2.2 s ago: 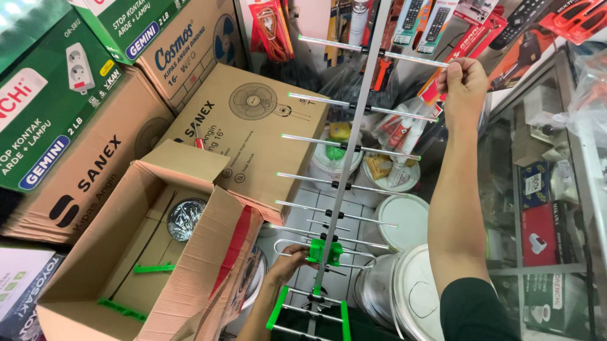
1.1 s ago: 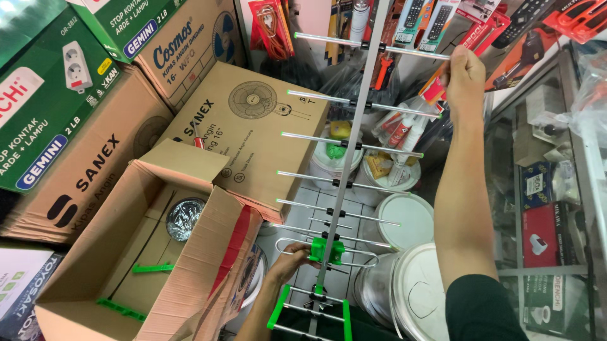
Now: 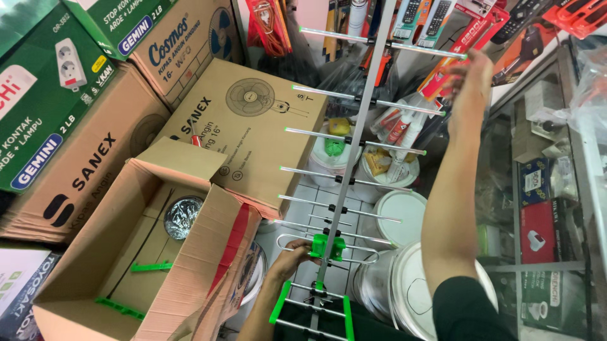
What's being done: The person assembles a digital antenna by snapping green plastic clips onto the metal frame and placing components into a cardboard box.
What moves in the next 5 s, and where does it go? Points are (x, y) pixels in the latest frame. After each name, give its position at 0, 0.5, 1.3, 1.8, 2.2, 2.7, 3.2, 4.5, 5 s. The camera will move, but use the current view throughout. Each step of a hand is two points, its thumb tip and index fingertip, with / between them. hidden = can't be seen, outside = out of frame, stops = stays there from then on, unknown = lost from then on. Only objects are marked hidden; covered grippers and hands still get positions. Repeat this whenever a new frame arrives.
metal TV antenna with green fittings: (345, 182) (325, 202) (308, 222) (296, 228) (296, 225) (300, 215) (299, 209) (294, 207) (294, 207)
left hand: (308, 251)/(319, 245) (304, 244)/(313, 237) (290, 254)/(298, 243) (276, 258)/(291, 253) (275, 254)/(289, 247) (276, 244)/(291, 235) (272, 238)/(286, 231) (247, 270)/(248, 249) (276, 295)/(272, 284)
right hand: (485, 60)/(468, 54) (406, 195)/(384, 193) (354, 213)/(349, 221) (343, 217)/(338, 224) (342, 215)/(337, 222) (343, 207)/(342, 210) (348, 207)/(341, 203) (344, 238)/(356, 221) (325, 278)/(329, 256)

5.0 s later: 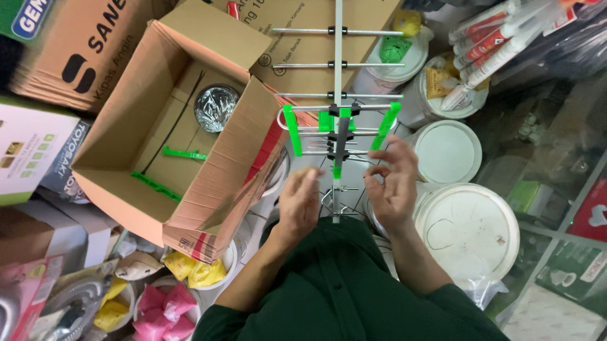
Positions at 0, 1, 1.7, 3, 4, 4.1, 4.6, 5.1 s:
metal TV antenna with green fittings: (338, 99) (338, 99) (338, 99) (338, 99) (354, 131) stops
long green plastic clip: (184, 153) (184, 153) (171, 143) (426, 193) (387, 170) (384, 169) (386, 171) (403, 175)
left hand: (315, 185)/(316, 173) (112, 172)/(105, 152) (132, 162)/(128, 139) (315, 204)/(317, 186) (326, 161)/(331, 160) (326, 161)/(332, 162) (325, 165)/(329, 164) (326, 173)/(328, 173)
right hand: (374, 178)/(387, 156) (156, 173)/(139, 157) (193, 163)/(194, 161) (412, 203)/(412, 191) (371, 170)/(371, 164) (373, 170)/(372, 163) (372, 170)/(373, 164) (391, 170)/(392, 165)

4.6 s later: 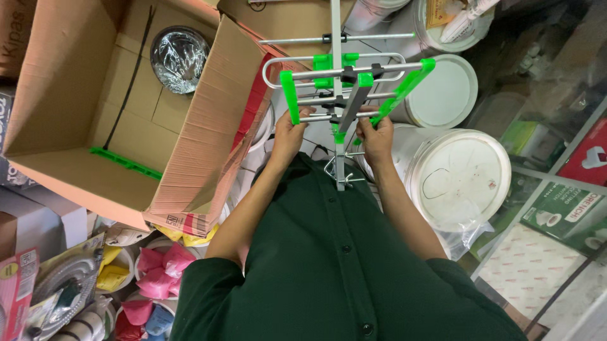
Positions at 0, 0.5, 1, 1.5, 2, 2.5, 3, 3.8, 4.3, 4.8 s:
metal TV antenna with green fittings: (338, 72) (337, 72) (339, 77) (340, 74) (338, 68) (349, 61) (379, 72) (435, 119) (442, 138) (409, 114)
long green plastic clip: (377, 117) (396, 121) (382, 121) (380, 127) (389, 126) (375, 129) (407, 120) (445, 165) (445, 196) (442, 180)
left hand: (309, 113)/(313, 111) (309, 122)/(312, 121) (330, 140)/(329, 133) (333, 145)/(331, 121) (344, 138)/(342, 123) (354, 146)/(357, 132) (363, 156)/(367, 145) (392, 190)/(399, 182) (406, 205)/(425, 191) (406, 135)/(404, 131)
right hand: (362, 116)/(363, 109) (383, 116)/(384, 109) (363, 123)/(367, 112) (368, 123)/(366, 110) (377, 120)/(381, 108) (378, 111)/(365, 102) (389, 124)/(380, 121) (422, 165)/(415, 159) (431, 189)/(423, 188) (434, 170)/(429, 168)

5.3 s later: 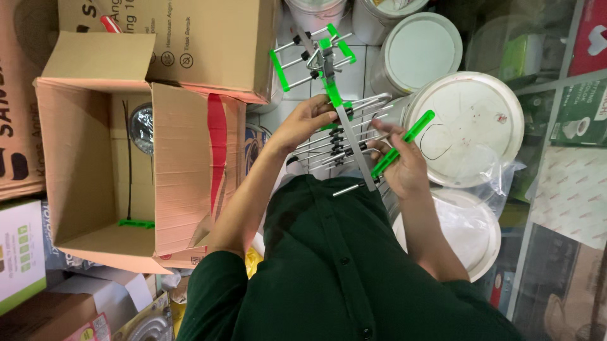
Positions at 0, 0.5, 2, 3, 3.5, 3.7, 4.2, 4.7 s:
metal TV antenna with green fittings: (336, 106) (331, 98) (342, 108) (333, 105) (322, 99) stops
long green plastic clip: (402, 144) (434, 118) (387, 115) (376, 112) (382, 125) (379, 127) stops
left hand: (335, 117)/(342, 100) (327, 99)/(334, 88) (321, 122)/(337, 111) (307, 110)/(329, 110) (293, 102)/(315, 101) stops
right hand: (398, 133)/(387, 127) (433, 120)/(425, 102) (377, 114)/(371, 112) (380, 108)/(367, 97) (385, 123)/(386, 99) (380, 125)/(380, 101) (378, 126)/(378, 103) (374, 128)/(375, 102)

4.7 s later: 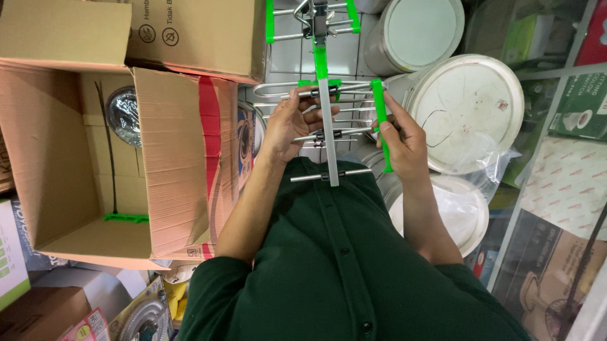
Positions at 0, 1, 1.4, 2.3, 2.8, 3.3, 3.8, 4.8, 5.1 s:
metal TV antenna with green fittings: (322, 87) (325, 87) (322, 84) (323, 75) (324, 74) (324, 69) stops
long green plastic clip: (382, 124) (380, 121) (377, 119) (380, 95) (380, 94) (381, 88) (385, 84) (381, 83) (382, 79)
left hand: (290, 90)/(315, 88) (294, 91)/(321, 87) (287, 85)/(314, 83) (284, 67)/(311, 60) (282, 65)/(310, 61) (282, 63)/(310, 59) (284, 61)/(311, 58) (281, 60)/(306, 58) (280, 58)/(306, 59)
right hand: (383, 124)/(385, 95) (383, 114)/(383, 91) (385, 126)/(378, 98) (400, 132)/(375, 143) (400, 133)/(378, 142) (405, 134)/(382, 135) (378, 140)/(382, 130) (401, 124)/(382, 130) (400, 134)/(384, 127)

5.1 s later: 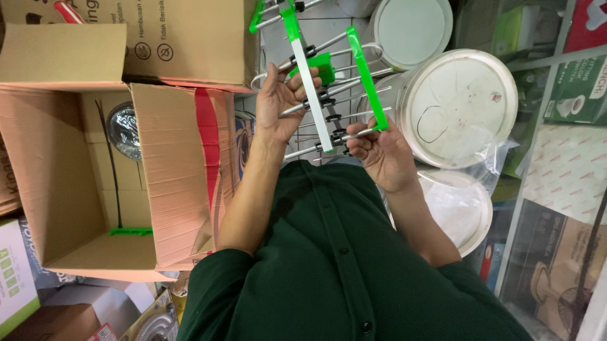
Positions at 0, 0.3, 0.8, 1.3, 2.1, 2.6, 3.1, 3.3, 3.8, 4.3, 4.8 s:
metal TV antenna with green fittings: (310, 70) (313, 69) (312, 71) (309, 70) (306, 68) (305, 68) (306, 67) (307, 68) (308, 74) (308, 83) (317, 89)
long green plastic clip: (367, 79) (372, 78) (369, 77) (366, 75) (354, 78) (355, 75) (357, 74) (358, 75) (363, 83) (364, 95) (374, 108)
left hand: (267, 65)/(292, 64) (272, 63)/(297, 62) (267, 96)/(279, 94) (336, 152)/(352, 117) (346, 135)/(336, 132) (349, 134)/(337, 133) (351, 131)/(336, 133) (351, 131)/(339, 132) (354, 142)/(344, 139) (360, 152)/(344, 153) (277, 93)/(273, 84)
right hand: (389, 131)/(372, 126) (378, 135)/(365, 125) (374, 129)/(365, 127) (397, 113)/(362, 128) (372, 112)/(365, 86) (368, 114)/(362, 92) (367, 120)/(360, 96) (383, 109)/(367, 86) (375, 85)/(340, 78) (373, 82)/(344, 108) (382, 92)/(356, 122)

